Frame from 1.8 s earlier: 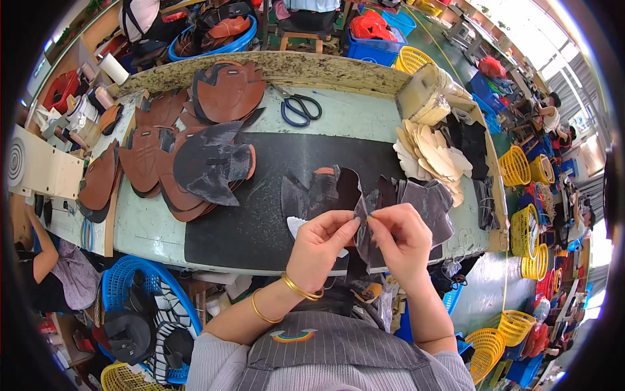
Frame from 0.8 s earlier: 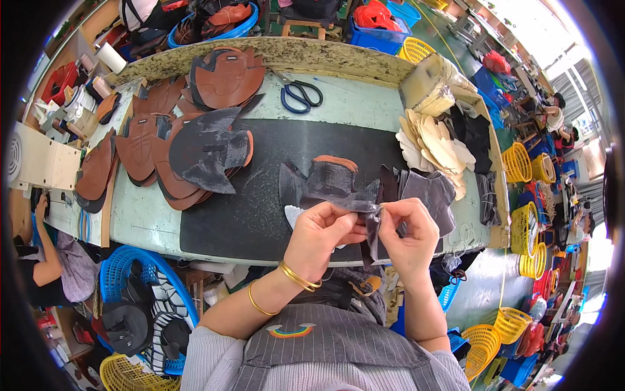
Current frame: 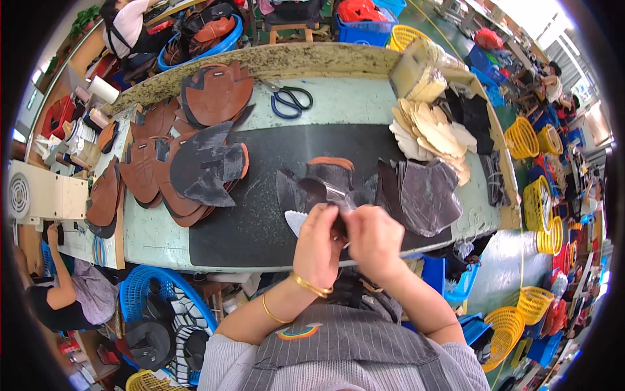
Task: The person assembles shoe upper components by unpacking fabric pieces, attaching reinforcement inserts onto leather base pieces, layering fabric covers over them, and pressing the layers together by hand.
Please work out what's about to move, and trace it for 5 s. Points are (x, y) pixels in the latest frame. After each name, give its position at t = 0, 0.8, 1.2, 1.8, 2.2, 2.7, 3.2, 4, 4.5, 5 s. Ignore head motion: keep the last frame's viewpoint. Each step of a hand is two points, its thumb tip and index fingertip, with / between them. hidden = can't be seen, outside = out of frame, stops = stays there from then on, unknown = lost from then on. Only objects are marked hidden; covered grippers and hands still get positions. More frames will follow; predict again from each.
maroon fabric cover: (334, 197) (384, 222) (373, 247) (354, 248) (328, 199) (323, 205) (322, 209) (323, 206) (324, 218) (331, 210)
left hand: (331, 207)/(341, 209) (388, 246)/(389, 230) (320, 266)/(328, 262) (310, 244)/(306, 246) (284, 192)/(277, 181) (286, 202)/(278, 193) (285, 209)/(280, 198) (312, 247)/(319, 219) (316, 269)/(321, 261) (303, 208)/(300, 188)
right hand: (348, 215)/(356, 217) (424, 283)/(421, 276) (406, 235)/(373, 228) (408, 238)/(380, 232) (362, 195)/(357, 190) (353, 212)/(351, 204) (354, 215)/(352, 203) (362, 206)/(368, 209) (379, 212)/(385, 205) (329, 301)/(306, 271)

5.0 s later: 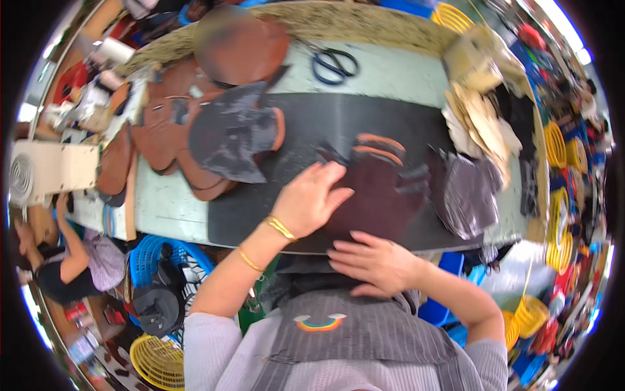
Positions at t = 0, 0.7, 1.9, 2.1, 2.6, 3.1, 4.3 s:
maroon fabric cover: (373, 200) (264, 160) hidden hidden hidden hidden hidden
white serrated reinforcement insert: hidden hidden (486, 127) (482, 120) (408, 162) (387, 204) (418, 249)
leather shoe upper with dark backing: (377, 154) (256, 123) hidden hidden hidden hidden hidden
left hand: (342, 194)/(341, 170) (194, 171)/(195, 140) (444, 152)/(446, 140) (470, 119)/(472, 114) (416, 184)/(426, 174) (416, 223)/(423, 212) (404, 222)/(406, 198)
right hand: (355, 295)/(336, 262) (283, 206)/(278, 174) (474, 128)/(480, 121) (489, 130)/(494, 119) (435, 188)/(436, 173) (433, 206)/(433, 202) (435, 248)/(447, 231)

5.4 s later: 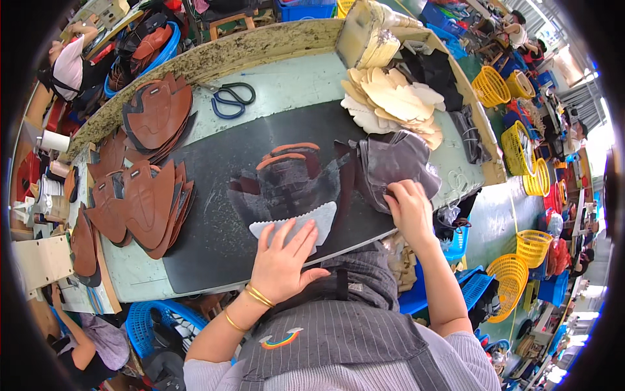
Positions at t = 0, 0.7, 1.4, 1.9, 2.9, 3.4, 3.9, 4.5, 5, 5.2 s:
maroon fabric cover: (396, 168) (316, 185) (293, 194) (311, 214) (335, 241) (355, 251) (321, 255) (285, 202) (284, 206) (290, 200)
white serrated reinforcement insert: (298, 227) (275, 224) stops
left hand: (325, 272)/(313, 234) (324, 206)/(331, 201) (321, 216)/(324, 205) (309, 226)/(299, 227) (338, 226)/(335, 227) (319, 297)/(311, 287) (288, 246)/(282, 243) (249, 212)/(249, 210) (250, 213)/(239, 201) (289, 225)/(280, 203)
right hand: (390, 196)/(393, 190) (339, 208)/(330, 194) (340, 205)/(339, 195) (357, 181)/(358, 182) (421, 275)/(425, 279) (387, 217)/(344, 222) (390, 214)/(353, 226) (325, 193)/(322, 198) (324, 197)/(319, 193) (324, 194)/(321, 190)

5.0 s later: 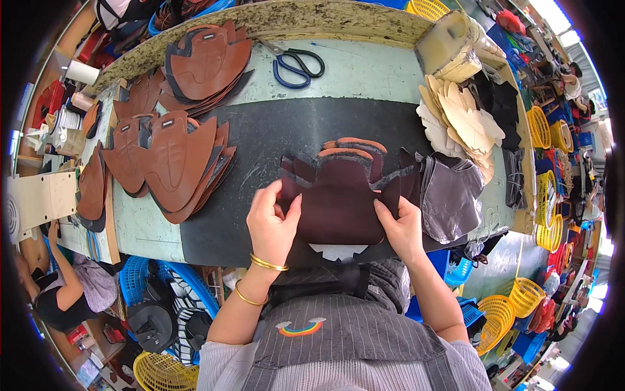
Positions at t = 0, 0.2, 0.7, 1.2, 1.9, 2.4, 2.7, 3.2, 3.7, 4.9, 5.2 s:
maroon fabric cover: (338, 205) (344, 200) (341, 207) (349, 210) (363, 206) (363, 218) (348, 206) (348, 206) (348, 206) hidden hidden
white serrated reinforcement insert: hidden hidden hidden hidden hidden hidden hidden hidden hidden (473, 126) (468, 144)
leather shoe upper with dark backing: (178, 159) (178, 159) (178, 159) (178, 159) (178, 159) (178, 159) (178, 159) (175, 162) (208, 196) (354, 190) (354, 190)
bunch of dark-backed leather uppers: hidden hidden hidden hidden hidden hidden hidden hidden (176, 162) (185, 172) (185, 172)
left hand: (294, 200)/(286, 184) (336, 226)/(335, 201) (321, 244)/(336, 223) (356, 235)/(361, 219) (362, 247)/(363, 209) (342, 252)/(341, 215) (319, 226)/(323, 191) (193, 209)/(179, 196) (172, 211)/(180, 210) (407, 198)/(403, 191) (434, 142)/(432, 134)
right hand: (376, 204)/(371, 197) (377, 201)/(374, 195) (387, 193)/(385, 203) (386, 201)/(391, 208) (398, 198)/(405, 200) (402, 200)/(407, 188) (348, 186)/(360, 143) (318, 252)/(312, 212) (225, 174)/(228, 190) (462, 137)/(463, 129) (449, 182)/(452, 162)

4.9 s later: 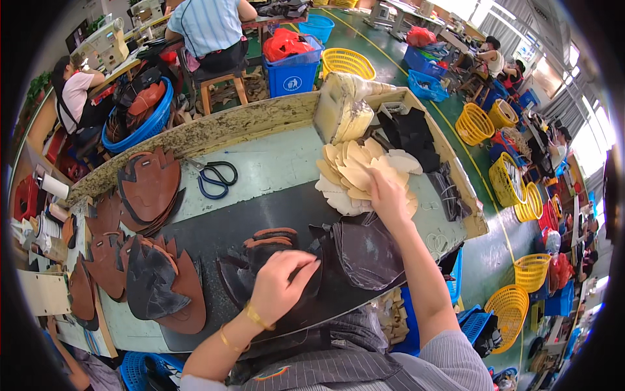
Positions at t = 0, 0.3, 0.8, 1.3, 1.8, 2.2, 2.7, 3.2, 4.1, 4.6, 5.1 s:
maroon fabric cover: (369, 252) (369, 252) (369, 252) (369, 252) (369, 252) (369, 252) (369, 252) (369, 252) (368, 246) (313, 278) (275, 296)
white serrated reinforcement insert: (376, 174) (350, 204) (307, 249) (296, 231) (235, 299) (262, 305) (286, 342) (281, 309) (290, 298) (255, 305) (255, 305)
tan backing paper: hidden hidden hidden hidden hidden hidden (367, 341) (334, 335) (334, 335) (334, 335) hidden
left hand: (313, 267)/(310, 262) (315, 217)/(317, 209) (289, 245)/(292, 228) (248, 254)/(254, 246) (278, 297)/(284, 285) (302, 313)/(301, 304) (254, 318)/(258, 324) (256, 300)/(251, 289) (308, 326)/(296, 302) (314, 292)/(319, 284) (297, 305)/(303, 296)
right hand: (368, 189)/(368, 181) (349, 240)/(339, 225) (324, 242)/(326, 244) (273, 268)/(265, 255) (293, 294)/(287, 288) (310, 302)/(311, 301) (360, 334)/(359, 317) (296, 299)/(297, 279) (364, 267)/(367, 262) (323, 294)/(321, 284) (315, 310)/(301, 298)

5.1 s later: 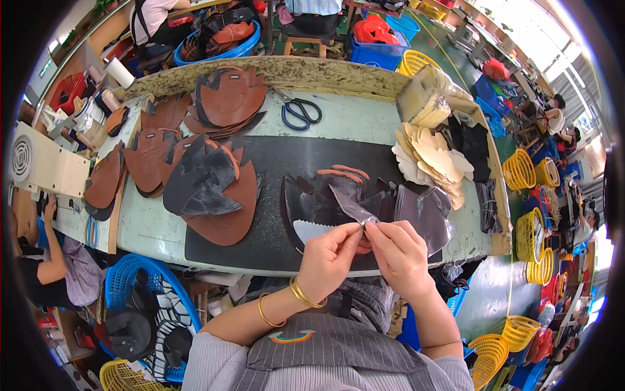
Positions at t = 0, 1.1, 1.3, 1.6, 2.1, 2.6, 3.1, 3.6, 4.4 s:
maroon fabric cover: (355, 209) (357, 216) (361, 229) (369, 275) (359, 268) (346, 258) (364, 249) stops
clear plastic film: hidden (363, 222) (362, 229) (395, 297) hidden hidden hidden hidden hidden
left hand: (359, 233)/(365, 228) (336, 221)/(346, 228) (338, 230)/(344, 234) (342, 253)/(346, 260) (362, 245)/(358, 246) (345, 245)/(348, 245) (324, 279)/(329, 260) (336, 263)/(343, 237) (319, 237)/(327, 228)
right hand: (374, 244)/(372, 223) (348, 239)/(350, 240) (360, 243)/(362, 243) (422, 280)/(412, 288) (425, 295)/(431, 290) (371, 242)/(376, 237) (390, 251)/(359, 233) (391, 254)/(368, 236) (399, 254)/(381, 230)

